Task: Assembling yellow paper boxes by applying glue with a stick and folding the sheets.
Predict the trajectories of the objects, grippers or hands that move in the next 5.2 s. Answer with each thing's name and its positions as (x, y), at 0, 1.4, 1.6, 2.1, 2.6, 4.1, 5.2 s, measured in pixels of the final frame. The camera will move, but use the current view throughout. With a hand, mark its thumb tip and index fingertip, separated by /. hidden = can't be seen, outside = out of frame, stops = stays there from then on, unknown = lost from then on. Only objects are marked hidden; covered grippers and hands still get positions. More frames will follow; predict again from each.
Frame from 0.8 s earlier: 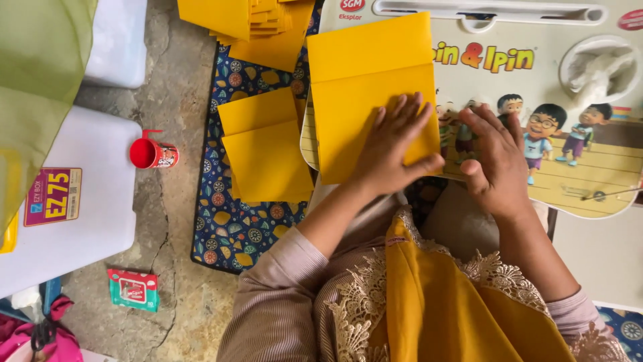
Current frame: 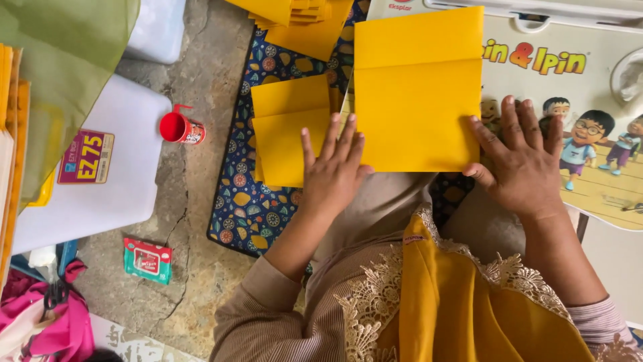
folded yellow paper box: (418, 90) (418, 94) (424, 92) (438, 109) (298, 124) stops
left hand: (374, 165)/(360, 134) (375, 149)/(344, 113) (377, 150)/(345, 114) (368, 164)/(360, 132) (270, 171)/(256, 153) (540, 193)/(559, 187) outside
right hand: (462, 168)/(475, 117) (459, 165)/(504, 109) (475, 172)/(491, 118) (482, 188)/(479, 123) (481, 171)/(501, 120) outside outside

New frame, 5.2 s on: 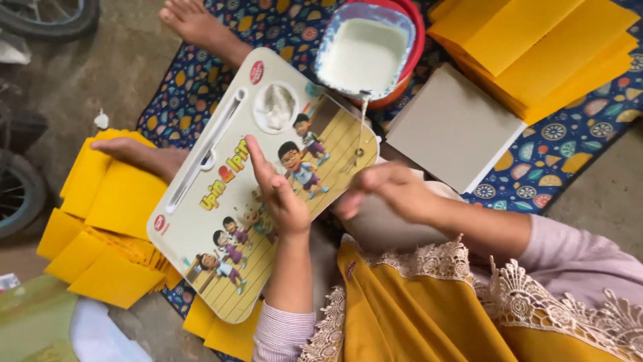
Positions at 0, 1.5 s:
folded yellow paper sheet: (517, 25) outside
left hand: (273, 180)/(248, 140) (459, 104)/(452, 80)
right hand: (365, 172)/(343, 203) (595, 90)/(601, 42)

